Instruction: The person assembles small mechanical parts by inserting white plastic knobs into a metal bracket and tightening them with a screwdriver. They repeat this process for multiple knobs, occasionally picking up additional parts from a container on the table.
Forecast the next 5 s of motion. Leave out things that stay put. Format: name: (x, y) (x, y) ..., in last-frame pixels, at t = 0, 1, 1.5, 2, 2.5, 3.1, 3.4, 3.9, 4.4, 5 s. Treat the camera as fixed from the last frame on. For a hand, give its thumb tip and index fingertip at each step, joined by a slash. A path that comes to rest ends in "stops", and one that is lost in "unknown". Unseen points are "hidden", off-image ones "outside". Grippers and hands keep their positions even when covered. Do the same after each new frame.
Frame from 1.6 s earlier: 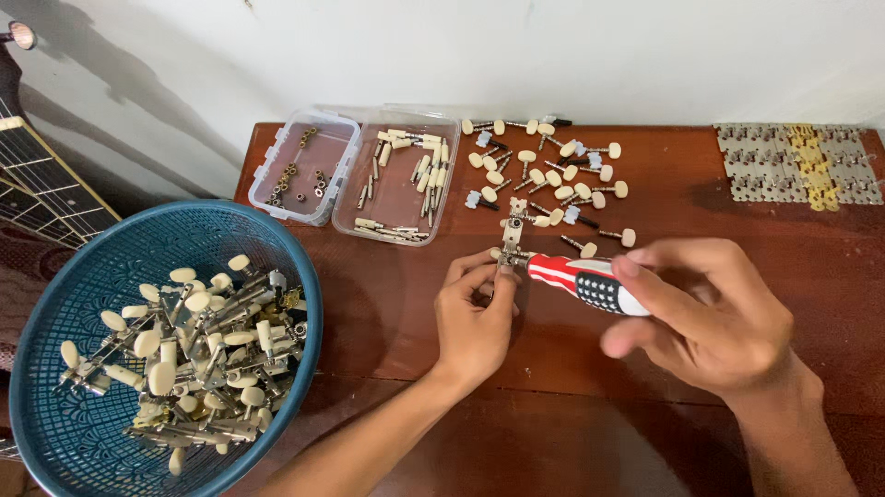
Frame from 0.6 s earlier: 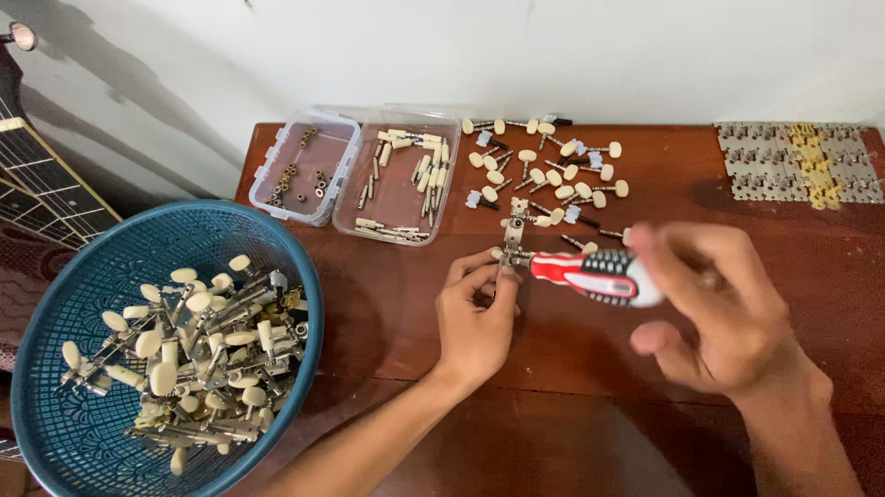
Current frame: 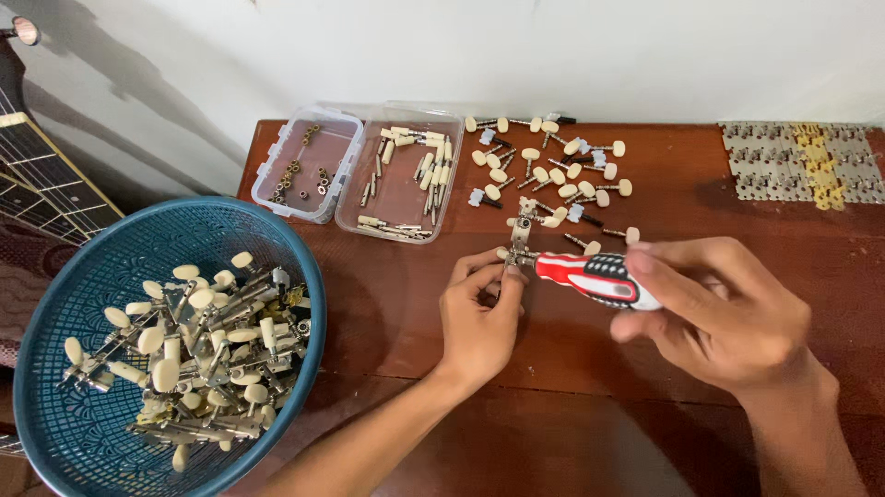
metal tuner bracket: (521, 232) (519, 231) (519, 232) (516, 230) (491, 208) (503, 214) (504, 216) (517, 227) stops
left hand: (512, 272)/(529, 283) (511, 270)/(528, 280) (510, 271)/(526, 279) (508, 269)/(526, 275) (486, 253)/(492, 239) (487, 255)/(486, 248) (489, 253)/(482, 241) (496, 257)/(491, 249) (497, 263)/(492, 261) (496, 266)/(493, 257)
right hand: (619, 324)/(633, 262) (618, 319)/(618, 273) (633, 339)/(631, 266) (588, 321)/(624, 270) (582, 328)/(597, 252) (579, 292)/(581, 279) (562, 299)/(581, 277) (563, 301)/(574, 292) (562, 300)/(563, 308) (565, 300)/(554, 315)

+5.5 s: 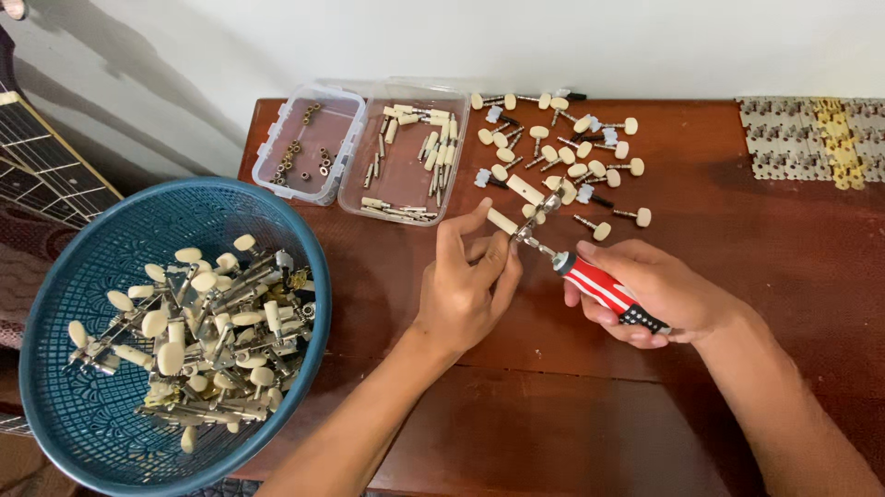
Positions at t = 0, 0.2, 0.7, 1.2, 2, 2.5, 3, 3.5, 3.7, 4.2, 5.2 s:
stars-and-stripes screwdriver: (595, 283) (602, 284) (603, 278) (610, 242) (590, 264) (592, 260) (593, 249) (591, 257) (592, 260) (595, 262) (607, 266)
metal tuner bracket: (538, 217) (543, 218) (512, 187) (519, 185) (520, 185) (475, 193) (458, 185) (474, 177) (481, 177) (481, 177) (459, 167)
left hand: (504, 249)/(505, 238) (507, 252)/(509, 239) (509, 233)/(510, 218) (522, 233)/(536, 223) (506, 213)/(527, 224) (492, 205)/(498, 197) (480, 205)/(484, 196) (506, 217)/(498, 193) (511, 219)/(502, 192) (507, 221)/(502, 196) (490, 211)/(483, 187)
right hand: (584, 244)/(576, 307) (587, 243)/(579, 311) (591, 233)/(580, 298) (587, 260)/(592, 248) (572, 286)/(575, 257) (573, 290)/(589, 245) (597, 241)/(603, 222) (588, 292)/(590, 255) (589, 293)/(590, 257) (587, 275)/(592, 241) (543, 150)/(549, 137)

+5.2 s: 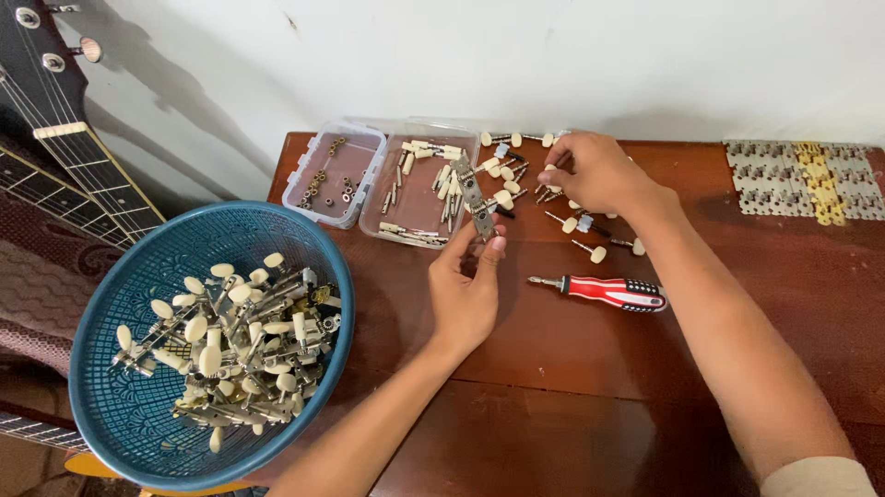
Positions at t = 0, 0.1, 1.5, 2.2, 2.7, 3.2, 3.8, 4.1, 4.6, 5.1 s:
metal tuner bracket: (473, 197) (474, 199) (540, 228) (550, 231) (548, 239) (566, 244) (560, 236) (564, 240) (560, 239) (592, 265)
cream tuning knob with worm shaft: (549, 178) (540, 183) (570, 273) (571, 275) (566, 281) (570, 288) (571, 279) (571, 282) (569, 281) (592, 302)
left hand: (500, 238)/(494, 216) (502, 239)/(496, 216) (556, 283)/(555, 246) (557, 285)/(568, 283) (561, 297)/(557, 279) (561, 308)/(560, 295) (562, 293)/(561, 279) (567, 301)/(564, 288) (557, 297)/(562, 285) (571, 315)/(573, 309)
right hand: (548, 184)/(554, 173) (548, 184)/(554, 173) (574, 276)/(573, 260) (575, 273)/(579, 271) (577, 279)/(568, 275) (569, 286)/(577, 289) (579, 276)/(577, 276) (581, 280)/(581, 279) (577, 281)/(576, 275) (567, 298)/(620, 219)

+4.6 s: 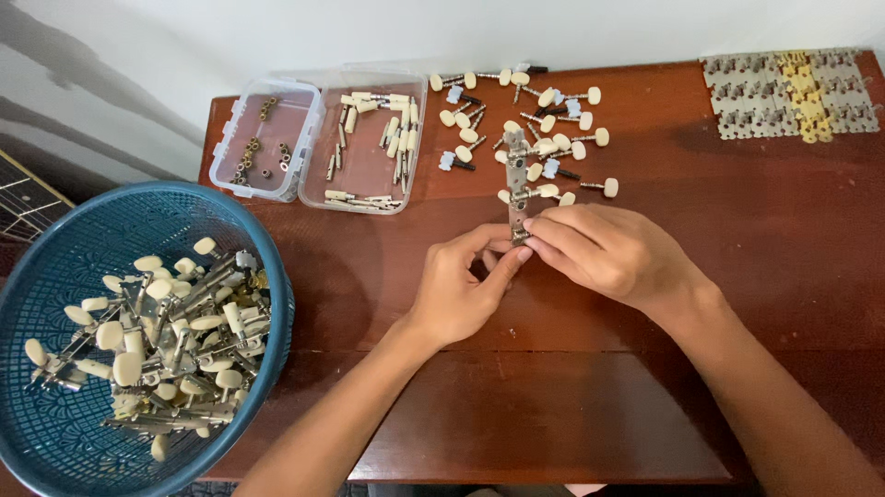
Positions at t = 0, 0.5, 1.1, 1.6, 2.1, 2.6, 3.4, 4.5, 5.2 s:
metal tuner bracket: (517, 188) (551, 213) (565, 228) (541, 196) (544, 208) (536, 178) hidden (507, 207) (524, 186)
cream tuning knob with worm shaft: (527, 233) (555, 254) (561, 267) (552, 243) (500, 249) (521, 232) hidden hidden (540, 232)
cream-sleeved metal string post: hidden hidden hidden hidden hidden hidden (356, 105) (435, 152) hidden
left hand: (519, 252)/(523, 239) (535, 270)/(537, 263) (539, 283)/(545, 272) (533, 257)/(537, 244) (500, 249)/(524, 237) (501, 232)/(524, 213) (522, 242)/(515, 235) (515, 238)/(517, 224) (523, 238)/(532, 214)
right hand: (534, 233)/(534, 226) (527, 253)/(574, 156) (541, 263)/(576, 184) (547, 250)/(566, 154) (573, 204)/(579, 158) (574, 191)/(582, 147) (358, 118)/(355, 117) (440, 168)/(425, 140) (558, 233)/(562, 228)

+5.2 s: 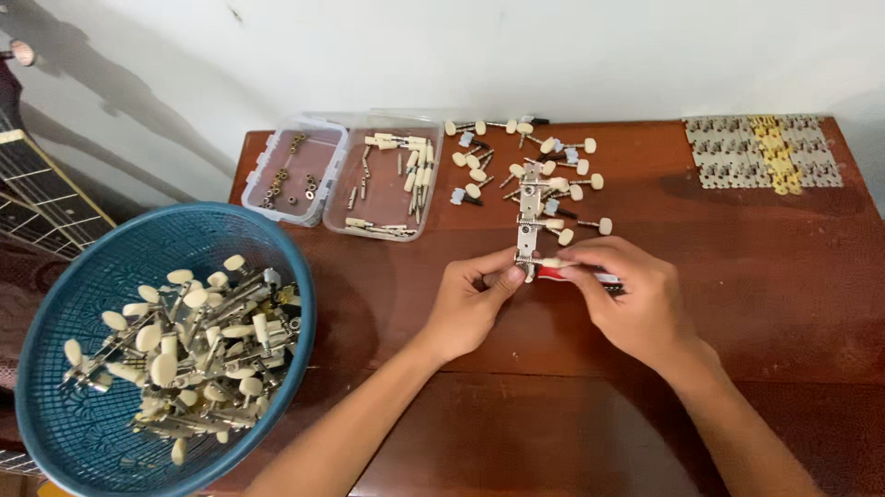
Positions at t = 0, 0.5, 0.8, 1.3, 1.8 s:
metal tuner bracket: (528, 221) (546, 230) (545, 231) (562, 232) (554, 237)
cream tuning knob with worm shaft: (543, 262) (550, 278) (553, 276) (564, 277) (563, 277)
left hand: (527, 268)/(536, 247) (533, 278)/(542, 252) (534, 282)/(540, 253) (539, 289)/(548, 250) (538, 291)/(551, 252)
right hand: (560, 263)/(564, 258) (546, 268)/(543, 270) (548, 269)/(543, 269) (551, 268)/(556, 270) (548, 274)/(553, 273)

